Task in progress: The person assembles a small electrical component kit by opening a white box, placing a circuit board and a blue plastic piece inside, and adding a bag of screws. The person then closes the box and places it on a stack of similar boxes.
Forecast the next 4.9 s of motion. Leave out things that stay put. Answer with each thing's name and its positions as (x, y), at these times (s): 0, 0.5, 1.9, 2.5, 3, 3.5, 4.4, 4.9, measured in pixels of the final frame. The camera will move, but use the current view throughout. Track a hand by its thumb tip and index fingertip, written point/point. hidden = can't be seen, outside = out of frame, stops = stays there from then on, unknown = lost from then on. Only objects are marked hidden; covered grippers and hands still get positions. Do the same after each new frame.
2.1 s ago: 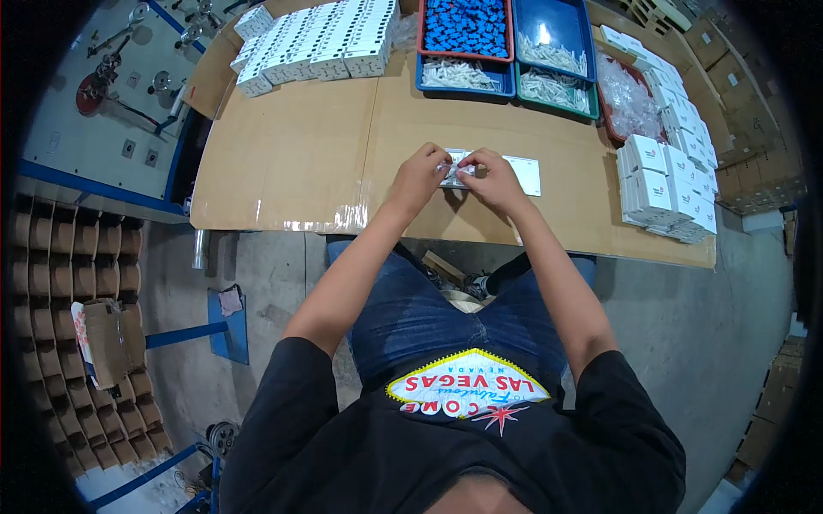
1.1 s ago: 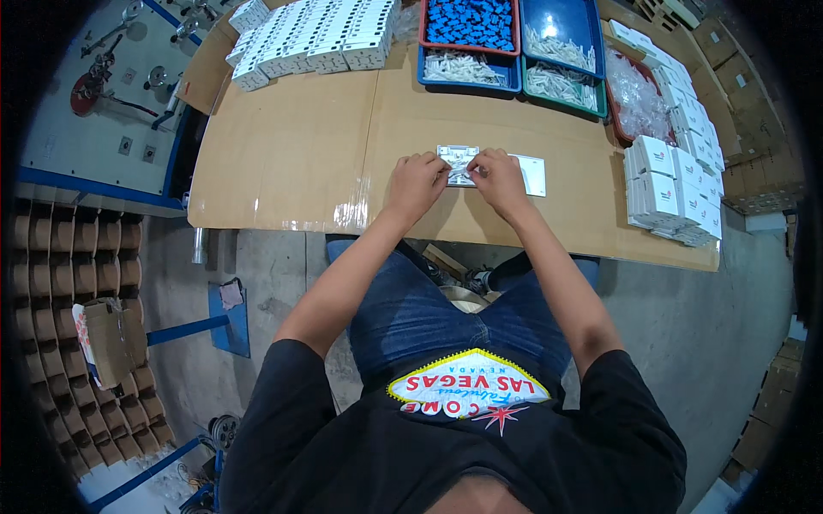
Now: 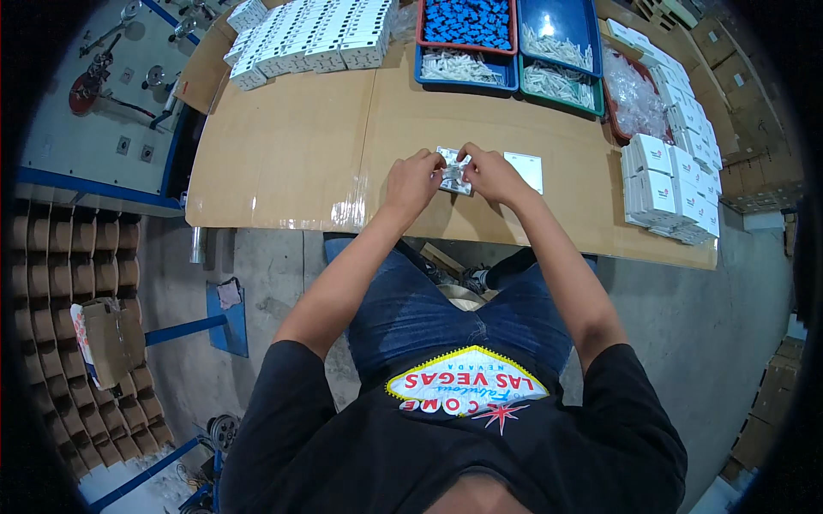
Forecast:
small blue plastic adapter: hidden hidden hidden hidden (491, 42) (502, 122) (471, 156) (452, 157)
left hand: (440, 173)/(440, 166) (443, 186)/(439, 162) (459, 202)/(435, 154) stops
right hand: (468, 171)/(461, 164) (469, 171)/(464, 165) (498, 36)/(498, 32) outside (502, 43)/(487, 40) (522, 125)/(500, 109) (471, 165)/(471, 151) (459, 169)/(453, 155)

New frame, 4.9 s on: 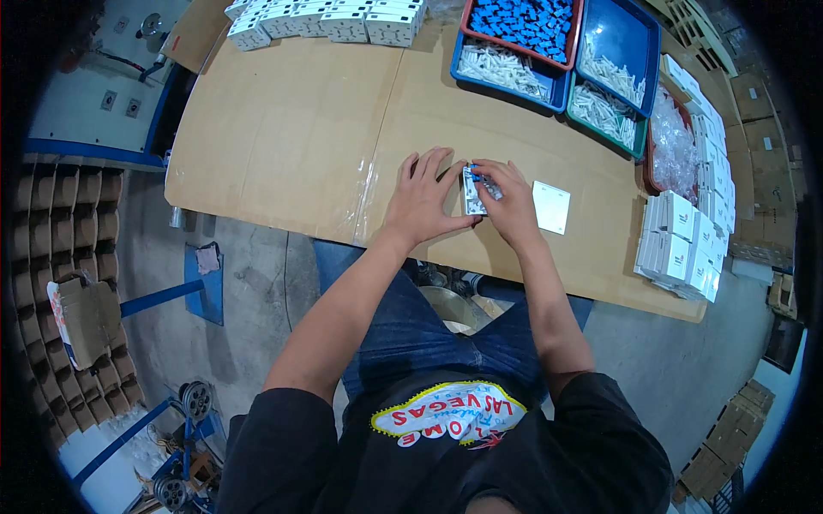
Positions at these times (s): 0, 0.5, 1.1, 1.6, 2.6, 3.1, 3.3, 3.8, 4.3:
white plastic box base: (481, 190) (481, 190) (481, 190) (481, 190) (483, 242) (487, 259) (488, 260) (486, 273) (485, 274)
white box lid with logo: (550, 207) (550, 207) (550, 207) (547, 206) (562, 243) (572, 247) (571, 251) (523, 288) (510, 292)
small blue plastic adapter: (476, 172) (470, 171) (470, 177) (468, 173) (500, 221) (506, 241) (507, 242) hidden hidden
small clear bag of screws: (485, 194) (485, 194) (485, 194) (485, 194) (480, 242) (485, 257) (485, 258) hidden hidden
left hand: (477, 219)/(462, 162) (477, 218)/(463, 161) (471, 219)/(462, 164) (475, 217)/(459, 163) (453, 202)/(499, 201) (463, 218)/(510, 224) (462, 219)/(507, 225) (472, 229)/(510, 243) (477, 232)/(511, 242)
right hand: (481, 186)/(477, 170) (478, 187)/(474, 171) (474, 196)/(470, 175) (544, 218)/(571, 216) (593, 237)/(567, 209) (602, 240)/(585, 208) (603, 243)/(581, 212) (495, 290)/(513, 251) (480, 301)/(497, 262)

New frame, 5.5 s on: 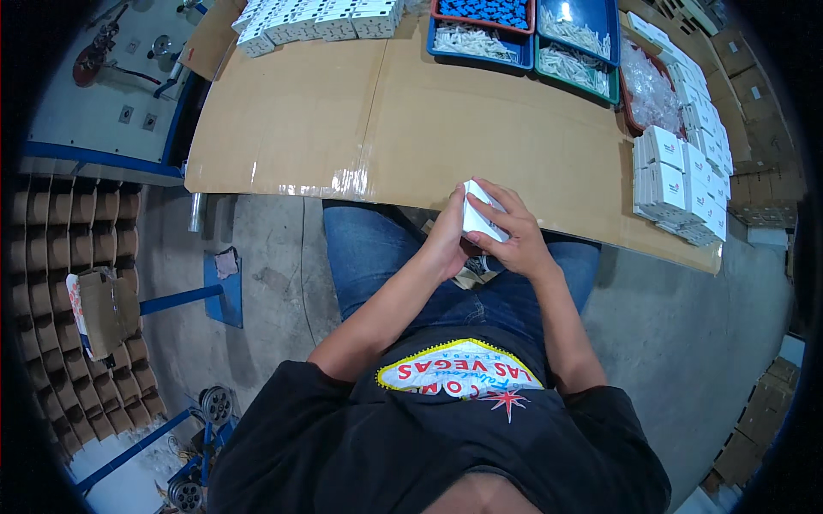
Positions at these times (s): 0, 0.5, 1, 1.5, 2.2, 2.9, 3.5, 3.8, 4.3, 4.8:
white plastic box base: (472, 215) (470, 214) (476, 208) (490, 193) (489, 202) (489, 193) (483, 205) (482, 207) (483, 207) (488, 202)
left hand: (462, 184)/(490, 194) (457, 185)/(488, 193) (477, 203)/(492, 194) (486, 210)/(487, 174) (488, 220)/(492, 192) (476, 203)/(468, 167) (470, 223)/(475, 188) (470, 228)/(478, 196) (470, 226)/(477, 193) (477, 224)/(486, 192)
right hand: (470, 239)/(468, 198) (470, 237)/(468, 196) (471, 239)/(483, 182) (502, 208)/(514, 173) (499, 216)/(505, 193) (490, 220)/(499, 191) (488, 230)/(491, 204) (486, 227)/(496, 194) (491, 226)/(497, 198) (490, 225)/(506, 176)

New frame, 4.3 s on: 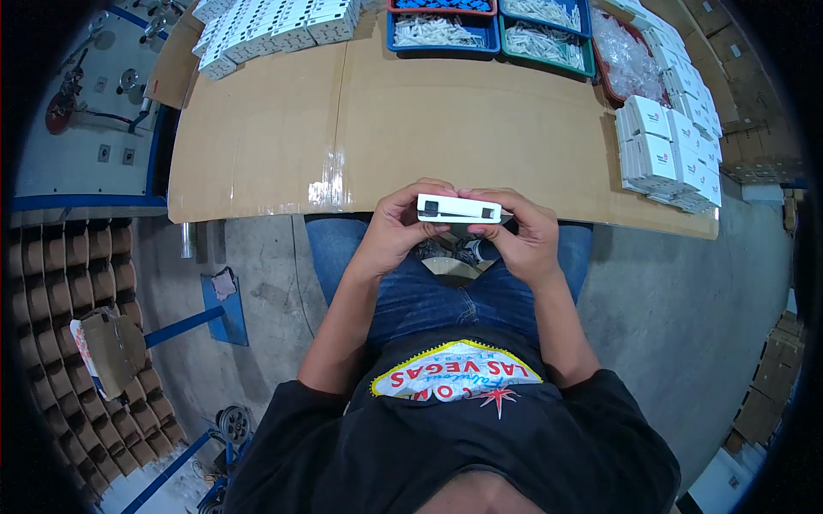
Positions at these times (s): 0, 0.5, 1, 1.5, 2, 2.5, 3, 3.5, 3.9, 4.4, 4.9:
white box lid with logo: (459, 220) (464, 213) (454, 213) (463, 215) (466, 215) (462, 217) (461, 217) (458, 216) (469, 213) (455, 205) (465, 194)
left hand: (449, 228)/(452, 193) (455, 225)/(461, 190) (460, 220)/(462, 191) (458, 222)/(459, 196) (455, 219)/(453, 187) (453, 226)/(454, 189) (450, 225)/(451, 192) (447, 219)/(449, 190) (459, 205)/(460, 184) (434, 188)/(456, 189) (425, 181)/(464, 183)
right hand: (470, 225)/(473, 196) (468, 225)/(479, 172) (458, 223)/(460, 194) (495, 194)/(492, 173) (479, 218)/(483, 192) (476, 220)/(480, 195) (473, 222)/(477, 193) (467, 224)/(473, 186) (479, 198)/(480, 179) (464, 237)/(469, 169) (459, 229)/(485, 182)

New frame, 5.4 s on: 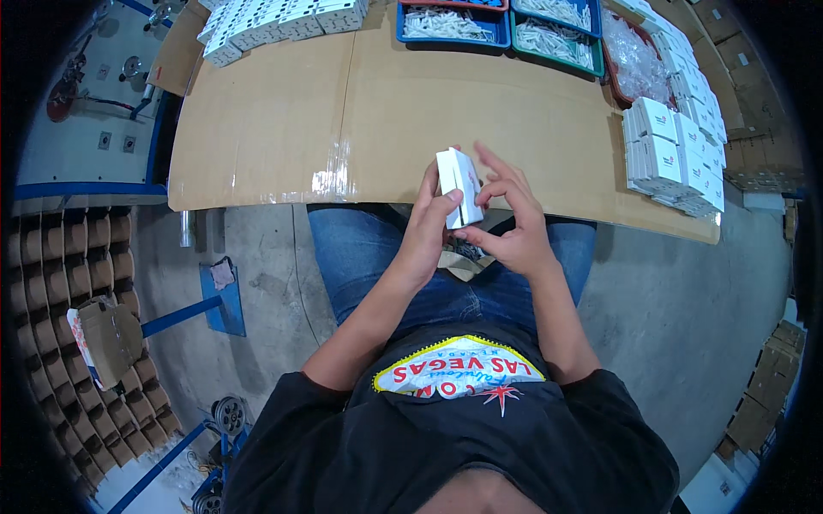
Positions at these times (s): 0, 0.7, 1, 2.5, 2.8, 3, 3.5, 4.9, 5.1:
white plastic box base: (450, 190) (457, 194) (454, 196) (466, 207) (460, 208) (461, 210) (451, 203) (444, 208) (440, 208)
white box lid with logo: (469, 186) (538, 171) (540, 167) (503, 165) (476, 174) (462, 177) (450, 174) (438, 188) (435, 190)
small blue plastic adapter: hidden (485, 184) (484, 188) (491, 223) (485, 223) (484, 225) (473, 214) (467, 216) (462, 213)
small clear bag of screws: hidden (455, 190) (453, 193) (467, 200) (461, 201) (462, 203) (450, 197) (441, 202) (441, 202)
left hand: (456, 187)/(458, 155) (424, 173)/(467, 162) (412, 176)/(468, 162) (434, 175)/(488, 178) (427, 177)/(481, 181) (428, 178)/(480, 184) (417, 173)/(468, 177) (413, 176)/(454, 173) (414, 178)/(452, 175)
right hand: (459, 230)/(485, 199) (587, 165)/(528, 138) (582, 167)/(538, 135) (520, 160)/(501, 145) (491, 176)/(469, 165) (475, 176)/(459, 179) (446, 173)/(431, 170) (432, 187)/(420, 185) (427, 192)/(419, 193)

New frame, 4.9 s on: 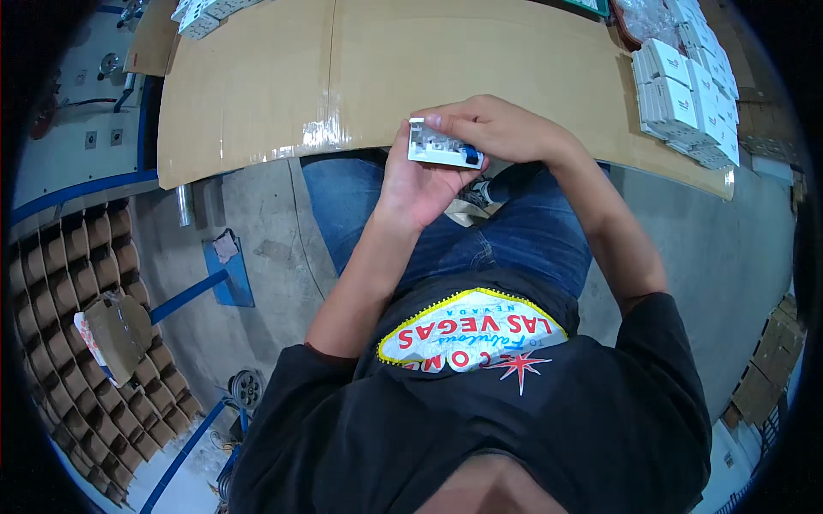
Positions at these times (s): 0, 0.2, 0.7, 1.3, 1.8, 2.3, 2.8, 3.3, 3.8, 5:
white plastic box base: (445, 148) (441, 148) (444, 147) (432, 149) (437, 147) (455, 125) (481, 123) (467, 101) (472, 130) (465, 121)
white box lid with logo: (437, 125) (433, 127) (440, 124) (428, 136) (437, 138) (456, 121) (486, 139) (469, 118) (471, 146) (464, 132)
left hand: (409, 115)/(454, 109) (410, 117)/(451, 111) (411, 117)/(456, 114) (397, 114)/(444, 108) (393, 112)/(449, 109) (429, 107)/(456, 103) (470, 144)/(467, 112) (458, 134)/(432, 84) (457, 152)/(457, 112) (446, 108)/(449, 90)
right hand: (430, 122)/(416, 124) (424, 128)/(417, 133) (431, 122)/(426, 132) (432, 146)/(411, 123) (445, 164)/(416, 126) (471, 148)/(472, 78) (495, 131)/(498, 103) (485, 129)/(493, 96) (476, 159)/(480, 120) (488, 120)/(489, 99)

